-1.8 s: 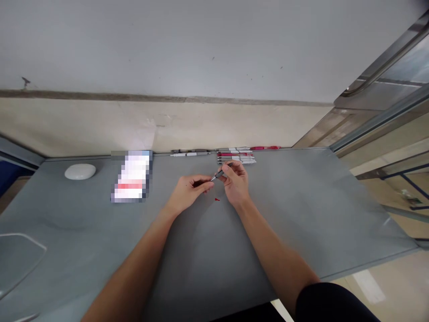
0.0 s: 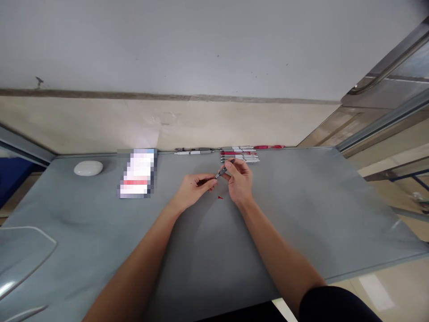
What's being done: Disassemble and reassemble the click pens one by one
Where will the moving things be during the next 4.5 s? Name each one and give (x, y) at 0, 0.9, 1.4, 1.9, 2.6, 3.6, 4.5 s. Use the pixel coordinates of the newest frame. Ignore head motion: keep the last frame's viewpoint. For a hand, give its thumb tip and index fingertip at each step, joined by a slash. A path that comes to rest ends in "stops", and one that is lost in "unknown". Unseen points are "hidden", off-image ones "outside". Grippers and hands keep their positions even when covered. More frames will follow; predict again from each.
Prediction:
clear and black click pen barrel: (212, 180) (211, 179) (210, 179) (209, 186) (211, 181) (209, 181) (203, 183)
left hand: (217, 181)/(218, 182) (217, 183)/(216, 187) (217, 182)/(215, 182) (217, 181)/(216, 191) (216, 181)/(216, 188) (216, 181)/(215, 184) (212, 182)/(217, 180)

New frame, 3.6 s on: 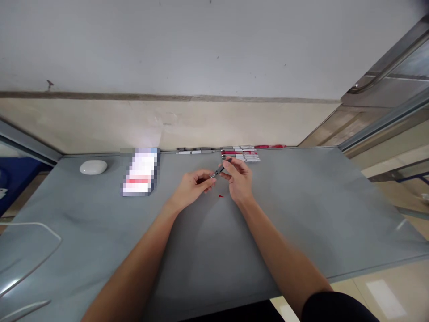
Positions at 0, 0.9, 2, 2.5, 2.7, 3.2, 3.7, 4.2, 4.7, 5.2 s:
clear and black click pen barrel: (210, 179) (204, 181) (196, 181) (197, 181) (198, 181) (206, 182) (206, 181) (208, 181) (200, 177) (197, 174)
gray pen grip section: (221, 168) (227, 164) (218, 159) stops
black ink refill: hidden (216, 174) (202, 160) (205, 161) (206, 162) (221, 174) (221, 175) (224, 171) (236, 163) (232, 173)
left hand: (216, 179)/(216, 182) (213, 180)/(217, 179) (203, 169)/(204, 166) (204, 169)/(205, 166) (206, 171)/(207, 167) (218, 181)/(219, 175) (219, 180)/(215, 177) (218, 182)/(218, 176) (200, 166)/(202, 164) (195, 168)/(196, 162)
right hand: (225, 162)/(227, 160) (232, 158)/(232, 155) (219, 160)/(213, 162) (218, 161)/(212, 161) (217, 161)/(215, 157) (229, 167)/(232, 164) (228, 169)/(231, 167) (231, 163)/(234, 162) (248, 152)/(250, 148) (239, 159)/(237, 155)

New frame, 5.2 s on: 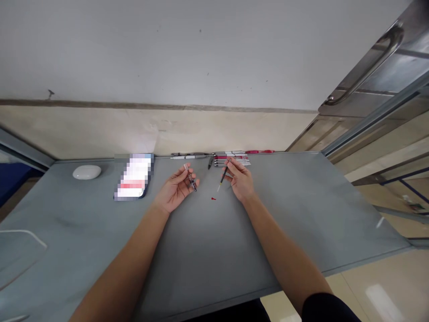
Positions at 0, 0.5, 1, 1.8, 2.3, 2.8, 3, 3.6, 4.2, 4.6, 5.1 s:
left hand: (189, 172)/(189, 166) (188, 171)/(188, 165) (188, 170)/(187, 165) (192, 170)/(187, 166) (190, 169)/(186, 165) (192, 170)/(188, 166) (194, 171)/(190, 166) (199, 176)/(197, 167) (199, 174)/(197, 168) (194, 171)/(191, 165) (194, 171)/(191, 165)
right hand: (229, 163)/(228, 159) (226, 164)/(226, 160) (236, 161)/(238, 159) (235, 162)/(237, 161) (233, 162)/(234, 161) (233, 163)/(233, 161) (231, 164)/(231, 162) (227, 168)/(227, 164) stops

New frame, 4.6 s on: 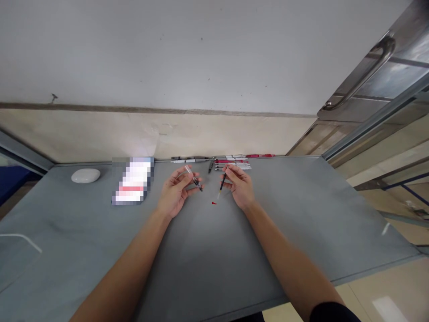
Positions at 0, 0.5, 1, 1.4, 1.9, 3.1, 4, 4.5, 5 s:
black ink refill: (223, 182) (223, 182) (226, 179) (225, 180) (219, 178) (216, 169) (192, 158) (188, 160) (191, 161)
left hand: (194, 175)/(192, 169) (194, 174)/(192, 169) (196, 176)/(194, 170) (198, 176)/(196, 170) (202, 174)/(201, 168) (211, 179)/(216, 178) (200, 170)/(200, 166) (195, 171)/(195, 166) (198, 173)/(197, 168)
right hand: (228, 170)/(227, 167) (228, 170)/(227, 167) (231, 168)/(230, 164) (231, 168)/(231, 165) (226, 165)/(226, 164) (223, 158)/(225, 157) (222, 158)/(220, 154) (214, 166)/(205, 170) (209, 165)/(200, 171)

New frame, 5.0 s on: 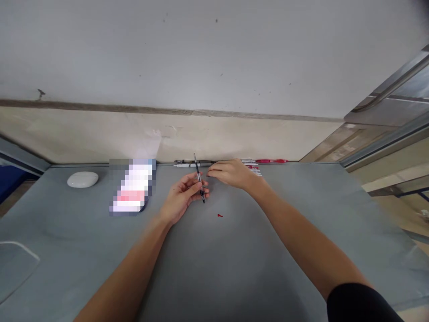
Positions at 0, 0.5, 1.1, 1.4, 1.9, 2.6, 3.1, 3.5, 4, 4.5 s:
clear and black click pen barrel: (201, 189) (205, 196) (207, 203) (207, 202) (206, 198) (204, 198) (209, 195) (207, 201) (211, 195) (211, 193)
gray pen grip section: (212, 173) (219, 177) (232, 184) (239, 180) (246, 174) (241, 175) (231, 182) stops
black ink refill: (197, 168) (204, 174) (217, 181) (219, 186) (221, 190) (220, 190) hidden hidden hidden hidden
left hand: (204, 183)/(203, 176) (207, 190)/(209, 176) (215, 197)/(219, 182) (216, 200)/(221, 187) (211, 203)/(222, 191) (211, 203)/(221, 192) (216, 201)/(222, 188) (215, 199)/(222, 191) (217, 200)/(223, 190) (219, 198)/(223, 192)
right hand: (216, 171)/(206, 178) (221, 174)/(220, 165) (236, 180)/(238, 176) (245, 174)/(247, 171) (252, 170)/(256, 169) (248, 171)/(252, 169) (238, 176)/(242, 174) (236, 176)/(240, 174) (239, 176)/(243, 177) (236, 177)/(240, 177)

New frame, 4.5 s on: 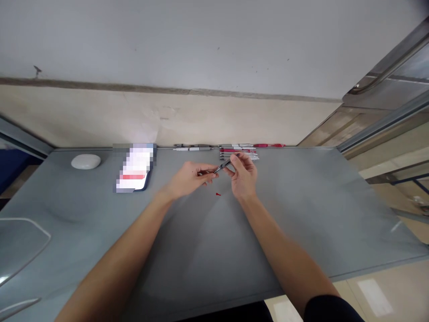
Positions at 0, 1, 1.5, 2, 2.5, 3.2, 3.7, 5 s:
left hand: (216, 176)/(221, 172) (219, 177)/(219, 184) (218, 176)/(222, 176) (218, 176)/(219, 181) (217, 173)/(219, 179) (217, 174)/(219, 176) (218, 176)/(218, 183) (217, 175)/(217, 186)

